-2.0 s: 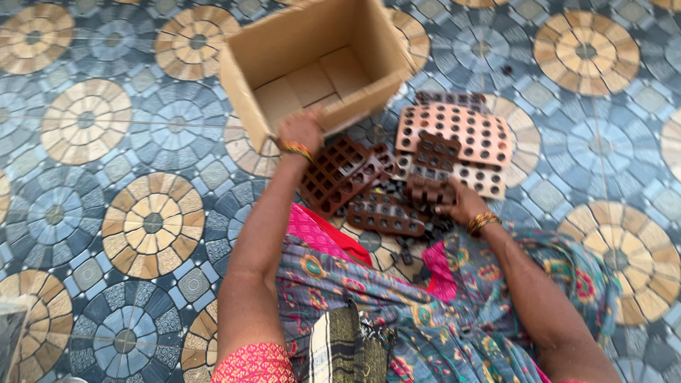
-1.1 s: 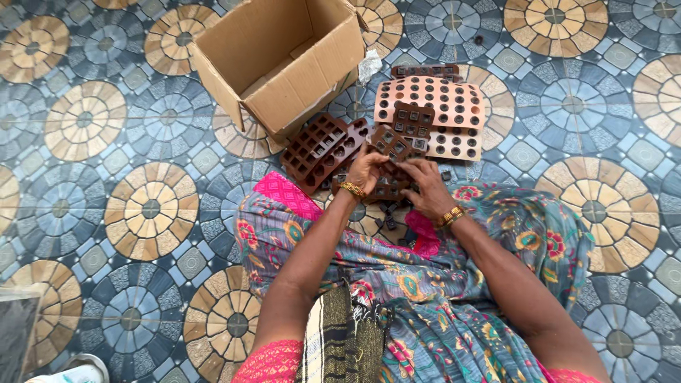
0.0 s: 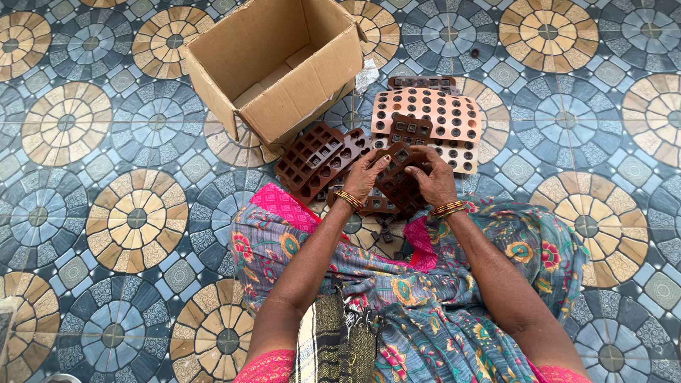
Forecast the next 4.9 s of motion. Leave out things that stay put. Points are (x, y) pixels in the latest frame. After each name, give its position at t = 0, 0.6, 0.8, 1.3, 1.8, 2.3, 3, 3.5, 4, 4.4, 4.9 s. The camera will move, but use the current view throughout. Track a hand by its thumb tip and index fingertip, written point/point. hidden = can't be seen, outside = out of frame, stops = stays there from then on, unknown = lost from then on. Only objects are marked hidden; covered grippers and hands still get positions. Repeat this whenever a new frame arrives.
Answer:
brown square-cavity silicone mold: (400, 172) (394, 186) (403, 209) (403, 209) (403, 209) (403, 209) (403, 209) (403, 209) (403, 209) (403, 209) (385, 186)
left hand: (387, 158)/(390, 152) (383, 164)/(379, 158) (378, 164)/(366, 142) (411, 164)/(395, 114) (418, 153)/(401, 101) (418, 153)/(400, 100) (416, 152)/(400, 100) (416, 151)/(400, 100) (417, 148)/(399, 94) (407, 144)/(389, 96) (372, 187)/(351, 170)
right hand: (406, 171)/(411, 151) (405, 175)/(406, 160) (400, 177)/(410, 148) (427, 157)/(454, 108) (431, 148)/(465, 96) (428, 150)/(461, 96) (429, 149)/(460, 96) (426, 150)/(457, 96) (429, 146)/(461, 90) (425, 144)/(459, 89) (393, 189)/(402, 172)

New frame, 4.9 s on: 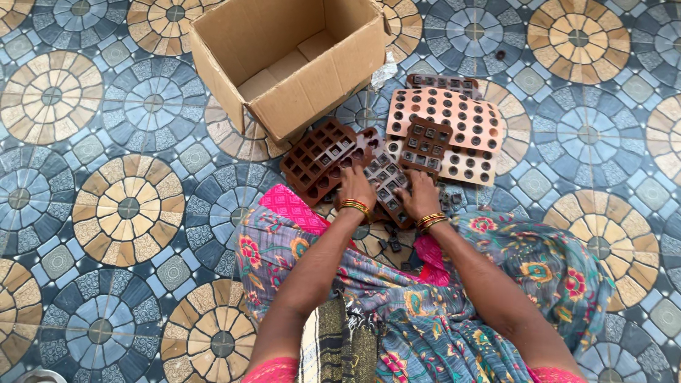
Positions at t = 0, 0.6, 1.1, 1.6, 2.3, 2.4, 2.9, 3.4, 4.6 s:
brown square-cavity silicone mold: (389, 187) (405, 177) (400, 179) (402, 184) (400, 187) (399, 188) (404, 179) (402, 172) (403, 199)
left hand: (375, 186)/(355, 167) (377, 155)/(375, 154) (393, 165)/(393, 160) (386, 165)/(384, 162) (394, 168)/(390, 164) (393, 175)/(389, 172) (391, 155)/(388, 149) (399, 160)/(397, 159) (409, 195)/(401, 185)
right hand: (397, 190)/(408, 173) (421, 174)/(427, 158) (401, 175)/(411, 162) (416, 179)/(417, 160) (399, 181)/(408, 165) (399, 179)/(407, 166) (435, 181)/(433, 171) (406, 182)/(418, 174) (412, 210)/(419, 198)

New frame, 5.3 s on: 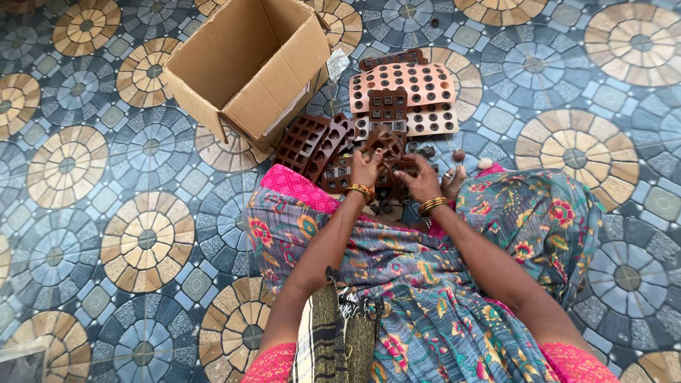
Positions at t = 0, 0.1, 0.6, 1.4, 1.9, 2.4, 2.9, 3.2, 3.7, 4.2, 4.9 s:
brown square-cavity silicone mold: (386, 157) (392, 157) (404, 146) (394, 158) (373, 157) (380, 144) (382, 150) (386, 170) (385, 174) (386, 174) (378, 174)
left hand: (381, 150)/(371, 146) (391, 154)/(381, 153) (400, 157)/(393, 153) (379, 150)/(378, 157) (370, 160)/(370, 158) (377, 150)/(380, 153) (371, 138)/(377, 146) (382, 162)/(384, 157) (394, 184)/(390, 174) (396, 189)/(385, 180) (386, 180)/(378, 172)
right hand: (395, 174)/(403, 158) (399, 170)/(407, 160) (415, 153)/(418, 145) (422, 151)/(418, 141) (384, 165)/(388, 157) (395, 160)/(400, 157) (400, 164)/(404, 150) (401, 175)/(408, 163) (407, 178)/(409, 173) (412, 173)/(412, 172) (413, 171)/(411, 165)

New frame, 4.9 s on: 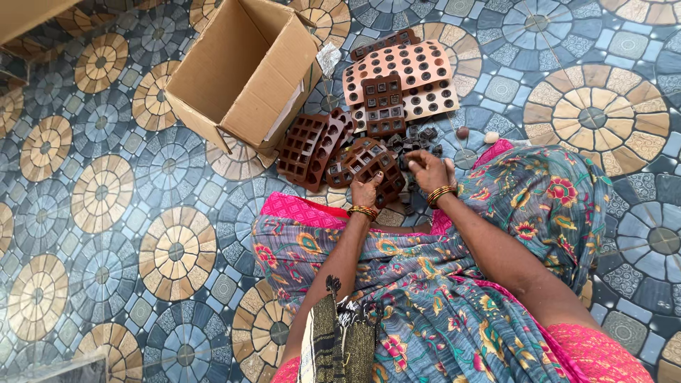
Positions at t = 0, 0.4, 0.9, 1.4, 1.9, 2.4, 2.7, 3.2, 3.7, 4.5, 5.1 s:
brown square-cavity silicone mold: (373, 168) (385, 170) (375, 147) (375, 147) (381, 146) (383, 151) (385, 151) (383, 154) (386, 154) (388, 162) (386, 152)
left hand: (382, 174)/(374, 166) (395, 180)/(388, 167) (375, 149)/(375, 146) (382, 151)/(380, 149) (384, 152)/(377, 146) (391, 152)/(379, 136) (383, 151)/(378, 144) (387, 153)/(382, 149) (385, 158)/(379, 145) (385, 149)/(386, 147) (358, 138)/(372, 138)
right hand: (407, 163)/(405, 156) (402, 161)/(401, 157) (390, 142)/(391, 136) (388, 149)/(387, 140) (404, 131)/(402, 124) (398, 137)/(398, 129) (397, 141)/(396, 135) (397, 144)/(396, 136) (412, 136)/(407, 130) (399, 145)/(400, 138) (399, 150)/(395, 138)

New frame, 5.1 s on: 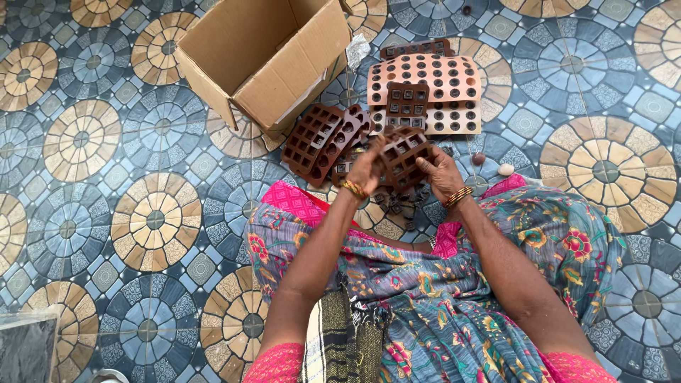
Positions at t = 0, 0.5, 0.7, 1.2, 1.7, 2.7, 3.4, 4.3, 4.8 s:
brown square-cavity silicone mold: (403, 160) (400, 158) (380, 146) (387, 147) (378, 149) (383, 147) (393, 155) (383, 147) (258, 162)
brown square-cavity silicone mold: (347, 169) (347, 169) (347, 169) (347, 169) (347, 169) (347, 169) (347, 169) (347, 169) (329, 185)
left hand: (379, 140)/(390, 142) (391, 160)/(389, 153) (391, 163)/(380, 149) (396, 170)/(393, 166) (379, 151)/(374, 146) (381, 164)/(368, 148) (401, 161)/(370, 143) (375, 159)/(363, 131) (257, 176)/(246, 159)
right hand: (418, 160)/(415, 147) (414, 157)/(428, 138) (405, 167)/(405, 155) (400, 175)/(410, 161) (420, 164)/(420, 153) (413, 171)/(411, 159) (409, 171)/(418, 158) (424, 171)/(420, 163) (387, 179)/(380, 167)

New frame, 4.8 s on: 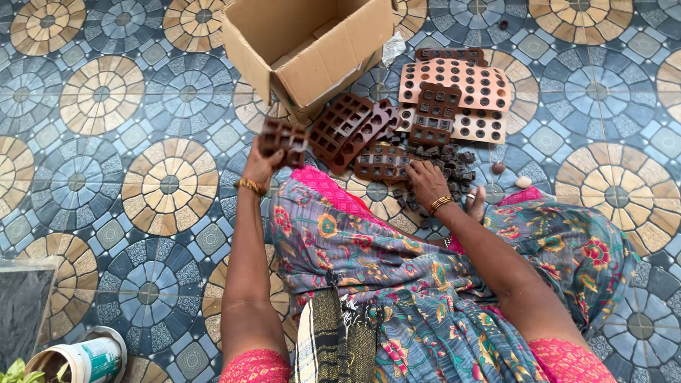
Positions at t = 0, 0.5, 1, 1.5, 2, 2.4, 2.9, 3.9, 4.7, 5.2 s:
brown square-cavity silicone mold: (283, 143) (278, 170) stops
brown square-cavity silicone mold: (384, 165) (390, 161) (434, 168) (429, 168) (428, 163) (435, 163) (435, 164) (428, 162) stops
left hand: (285, 155)/(276, 137) (366, 159)/(373, 161) (408, 174)/(403, 161) (418, 180)/(396, 162) (415, 173)/(397, 158) (420, 177)/(409, 163) (423, 181)/(410, 162) (417, 179)/(411, 172) stops
right hand: (412, 178)/(407, 164) (430, 147)/(432, 142) (437, 181)/(438, 175) (432, 179)/(432, 176) (456, 170)/(440, 170) (432, 176)/(438, 173) (436, 179)/(442, 166) (426, 184)/(428, 175) (422, 185)/(429, 177) (438, 181)/(437, 173)

